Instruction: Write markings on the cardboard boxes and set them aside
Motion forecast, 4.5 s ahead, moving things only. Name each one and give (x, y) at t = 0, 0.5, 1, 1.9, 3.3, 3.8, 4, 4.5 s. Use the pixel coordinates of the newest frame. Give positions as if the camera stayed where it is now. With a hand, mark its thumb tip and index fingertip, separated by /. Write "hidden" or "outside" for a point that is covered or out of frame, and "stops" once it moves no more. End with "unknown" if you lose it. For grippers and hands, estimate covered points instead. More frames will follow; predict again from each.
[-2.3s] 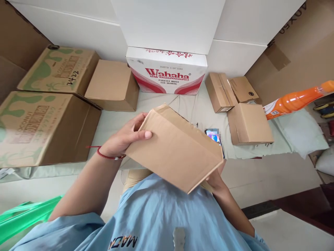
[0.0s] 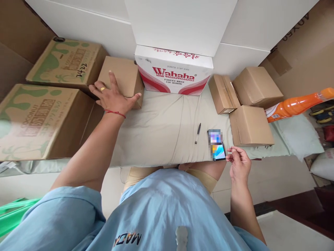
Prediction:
brown cardboard box with a black-marked corner: (121, 82) (123, 85) (141, 99) (175, 126) (185, 131) (169, 131) (168, 133) (172, 135)
right hand: (233, 149)/(232, 149) (233, 150)/(232, 150) (210, 150)/(225, 142) (192, 144)/(189, 138) (204, 153)/(205, 142) (198, 159)/(196, 147) (198, 159)/(193, 148) (194, 155)/(190, 143)

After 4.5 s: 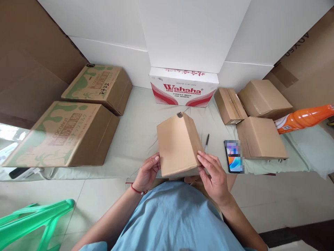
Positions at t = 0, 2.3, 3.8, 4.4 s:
brown cardboard box with a black-marked corner: (180, 145) (197, 138) (184, 145) (184, 145)
black and clear pen: (207, 143) hidden (225, 129) (208, 123)
left hand: (161, 155)/(167, 154) (204, 177)/(213, 162) (196, 146)/(196, 136) (197, 141)/(199, 128)

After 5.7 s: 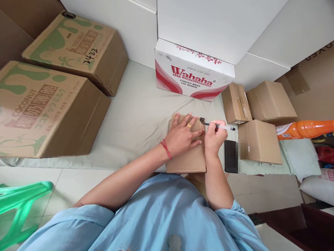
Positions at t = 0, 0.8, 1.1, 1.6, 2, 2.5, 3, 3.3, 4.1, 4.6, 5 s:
brown cardboard box with a black-marked corner: (186, 145) (186, 145) (186, 145) (186, 145) (186, 145) (186, 145) (186, 145) (186, 145) (186, 145) (187, 144) (194, 142)
black and clear pen: (219, 126) (216, 148) (213, 146) stops
black smartphone: (231, 156) (231, 156) (231, 156) (231, 155) (229, 157) (226, 153) (216, 138) (213, 139) (226, 154) (227, 156) (227, 156)
left hand: (201, 141)/(203, 131) (199, 140)/(200, 133) (203, 166)/(202, 150) (198, 169)/(202, 146) (198, 170)/(202, 146) (198, 169)/(202, 147) (198, 166)/(203, 152) (197, 164)/(207, 152) (199, 170)/(202, 153) (177, 153)/(174, 142) (185, 162)/(178, 139)
right hand: (214, 123)/(212, 126) (217, 150)/(215, 141) (223, 153)/(234, 147) (222, 161)/(237, 160) (220, 164)/(234, 161) (218, 159)/(230, 150) (199, 149)/(224, 135) (196, 150)/(222, 135) (218, 157)/(232, 154) (197, 168)/(195, 150) unknown

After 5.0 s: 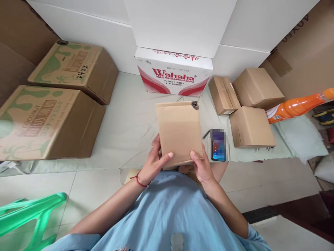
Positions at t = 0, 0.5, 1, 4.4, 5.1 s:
brown cardboard box with a black-marked corner: (180, 133) (240, 96) (234, 83) stops
green-printed coconut cardboard box: (49, 123) (49, 123) (49, 123) (167, 136) (186, 139)
left hand: (171, 151)/(166, 133) (160, 149)/(160, 143) (161, 150)/(162, 143) (138, 128)/(138, 121) (148, 153)/(151, 146)

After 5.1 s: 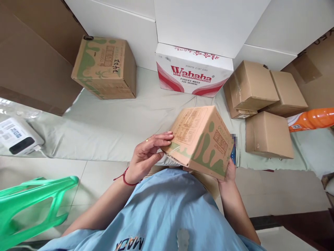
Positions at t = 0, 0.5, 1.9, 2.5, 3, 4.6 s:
green-printed coconut cardboard box: (198, 141) (185, 141) (180, 143) (169, 143) (183, 126) hidden
black and clear pen: (220, 137) (220, 137) (220, 137) (220, 137) (220, 137) (215, 141)
left hand: (166, 153)/(170, 146) (155, 136)/(156, 140) (142, 133)/(151, 135) (131, 139)/(134, 141) (154, 152)/(144, 138) unknown
right hand: (225, 152)/(213, 150) (215, 153)/(212, 147) (219, 164)/(216, 149) (218, 161)/(218, 142) (233, 155)/(225, 141) (221, 139)/(215, 134)

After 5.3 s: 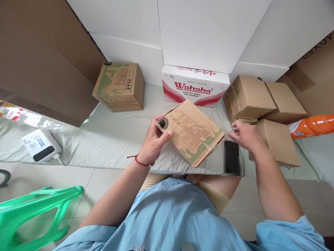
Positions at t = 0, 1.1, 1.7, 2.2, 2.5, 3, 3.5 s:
green-printed coconut cardboard box: (190, 133) (196, 141) stops
black and clear pen: (235, 130) (193, 101) (193, 101) (195, 101) (199, 97) (199, 95) (195, 98)
left hand: (174, 130)/(168, 117) (183, 126)/(182, 116) (183, 127)/(182, 116) (183, 127)/(182, 117) stops
right hand: (231, 131)/(233, 132) (174, 109)/(176, 113) (177, 112)/(177, 116) (180, 113)/(182, 116) (181, 107)/(186, 112) (179, 101)/(183, 106) (176, 105)/(181, 111)

